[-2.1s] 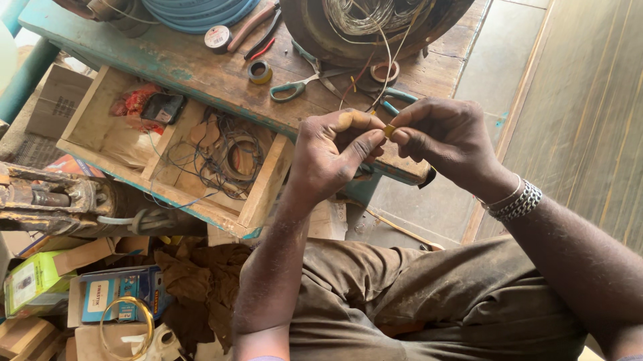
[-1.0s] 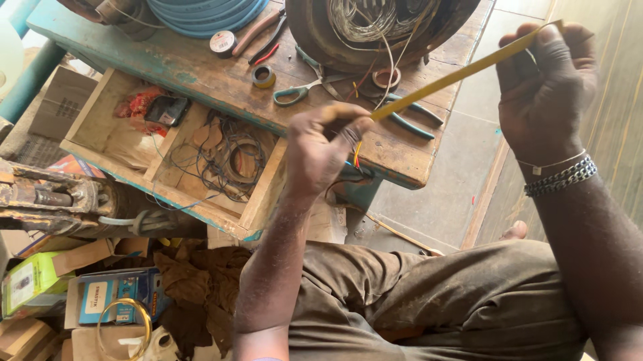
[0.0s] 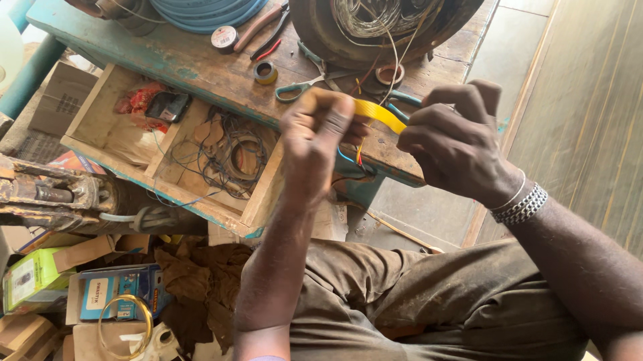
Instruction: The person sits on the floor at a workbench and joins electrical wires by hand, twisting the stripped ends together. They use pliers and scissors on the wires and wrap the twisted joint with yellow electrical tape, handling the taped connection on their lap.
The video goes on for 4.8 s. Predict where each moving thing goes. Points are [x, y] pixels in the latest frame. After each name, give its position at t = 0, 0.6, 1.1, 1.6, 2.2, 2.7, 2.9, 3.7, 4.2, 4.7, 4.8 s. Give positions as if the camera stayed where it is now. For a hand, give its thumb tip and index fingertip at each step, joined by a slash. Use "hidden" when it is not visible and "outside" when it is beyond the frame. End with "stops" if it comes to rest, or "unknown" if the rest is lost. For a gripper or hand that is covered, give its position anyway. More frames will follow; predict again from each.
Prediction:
strip of black tape with yellow backing: [377, 112] [370, 114] [367, 130] [402, 135] [421, 181] stops
left hand: [344, 100]/[349, 105] [327, 95]/[333, 102] [353, 119]/[357, 110] [391, 138]/[394, 132] [396, 153]/[400, 148] stops
right hand: [398, 143]/[406, 141] [404, 142]/[413, 147] [405, 137]/[409, 101] [414, 139]/[404, 135] [418, 147]/[411, 141] stops

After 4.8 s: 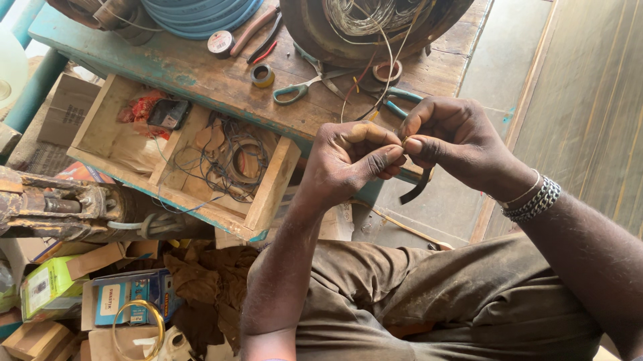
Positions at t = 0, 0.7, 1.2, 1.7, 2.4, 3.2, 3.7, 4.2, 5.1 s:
strip of black tape with yellow backing: [423, 180] [423, 181] [424, 181] [420, 179] [419, 178] [421, 178] [423, 149] [386, 160] [393, 132]
left hand: [396, 151]/[398, 145] [395, 149]/[398, 145] [396, 148]/[399, 144] [395, 147]/[399, 143] [392, 145]/[399, 139] [392, 147]/[397, 139] [394, 145]/[397, 140] [395, 133]/[390, 128] [370, 138]/[371, 128]
right hand: [414, 143]/[409, 140] [413, 144]/[410, 140] [415, 142]/[411, 138] [412, 145]/[409, 140] [411, 140]/[409, 136] [407, 144]/[404, 134] [400, 128]/[409, 119] [401, 130]/[401, 119] [407, 132]/[396, 114]

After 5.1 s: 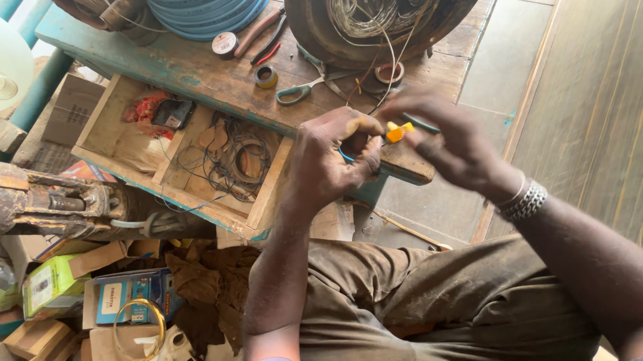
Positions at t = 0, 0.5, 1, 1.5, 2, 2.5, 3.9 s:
strip of black tape with yellow backing: [396, 133] [420, 144] [404, 165] [410, 169] [403, 139] [385, 124] [375, 148]
cable with blue, red and yellow wires: [349, 158] [349, 158] [357, 158] [364, 158] [359, 168] [292, 149] [306, 157]
left hand: [374, 139]/[375, 129] [370, 125]/[374, 119] [388, 125]/[383, 123] [365, 110]/[362, 115] [364, 124]/[377, 116] [328, 100]/[332, 95] [341, 113]/[339, 102]
right hand: [410, 134]/[399, 116] [402, 133]/[402, 132] [396, 138]/[392, 127] [391, 140]/[395, 143] [409, 72]/[402, 76] [387, 59]/[376, 56] [354, 111]/[350, 108]

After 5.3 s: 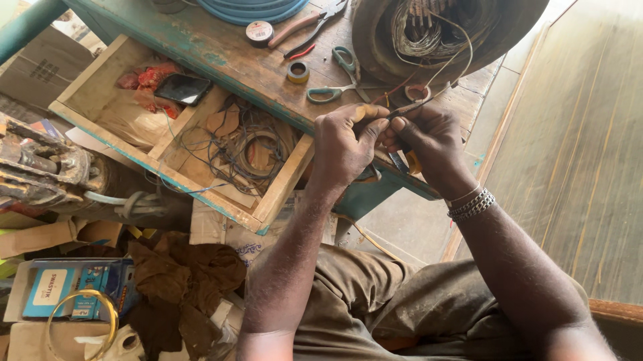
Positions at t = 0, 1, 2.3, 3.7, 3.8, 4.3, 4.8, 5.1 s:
strip of black tape with yellow backing: [405, 160] [402, 161] [354, 51] [350, 83] [349, 86] [357, 109] [364, 131] [361, 129]
cable with blue, red and yellow wires: [374, 162] [376, 161] [368, 133] [356, 115] [359, 113] [352, 141] [352, 143] [360, 115]
left hand: [383, 118]/[384, 111] [380, 115]/[378, 109] [371, 106]/[370, 107] [354, 103]/[351, 98] [353, 107]/[350, 102] [353, 104]/[351, 106] [346, 104]/[349, 97] [350, 96]/[344, 96]
right hand: [396, 120]/[391, 121] [391, 121]/[390, 128] [352, 10]/outside [349, 59]/[353, 59] [334, 68]/[335, 61] [380, 97]/[381, 100] [384, 143]/[388, 133] [426, 40]/[425, 54]

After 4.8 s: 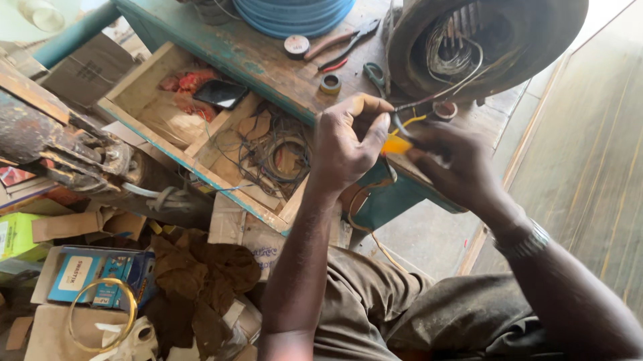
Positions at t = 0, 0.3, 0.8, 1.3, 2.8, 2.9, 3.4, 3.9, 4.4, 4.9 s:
strip of black tape with yellow backing: [396, 142] [394, 140] [390, 136] [385, 131] [391, 157] [391, 169] [391, 149] [477, 198] [396, 96] [402, 119]
cable with blue, red and yellow wires: [387, 152] [396, 127] [381, 135] [380, 153] [383, 144] [382, 151] [384, 153] [389, 139] stops
right hand: [414, 155]/[419, 146] [466, 61]/[465, 74] [349, 67]/[356, 55] [395, 131]/[389, 132] unknown

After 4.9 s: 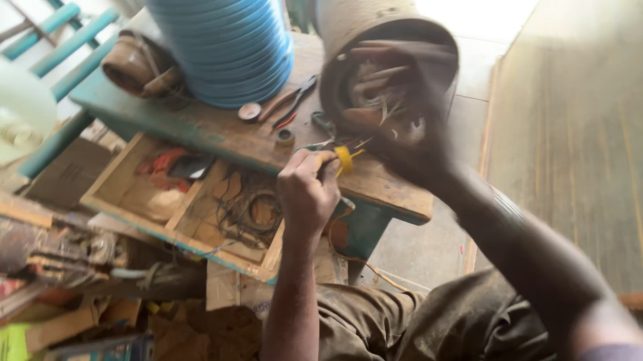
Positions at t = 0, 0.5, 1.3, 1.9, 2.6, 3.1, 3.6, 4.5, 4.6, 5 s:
strip of black tape with yellow backing: [344, 158] [355, 163] [353, 155] [353, 161] [354, 158] [342, 162] [354, 195] [404, 168] [393, 163] [353, 144]
cable with blue, red and yellow wires: [340, 175] [350, 185] [350, 177] [347, 181] [347, 179] [339, 183] [325, 176] [329, 170] [336, 173] [342, 178]
left hand: [337, 159]/[334, 154] [346, 163]/[344, 158] [345, 153]/[341, 151] [343, 162]/[341, 156] [344, 159]/[342, 155] [333, 160]/[333, 152] [311, 150]/[314, 144] [320, 148]/[318, 144] [328, 152]/[327, 151] [342, 159]/[341, 151]
right hand: [345, 131]/[369, 70] [498, 335]/[569, 300] [468, 265]/[501, 232] [453, 277]/[474, 250] [452, 221]/[460, 196] [377, 173]/[371, 159] [363, 174]/[360, 182] [423, 175]/[407, 179] [391, 157]/[379, 141] [306, 118]/[322, 120]

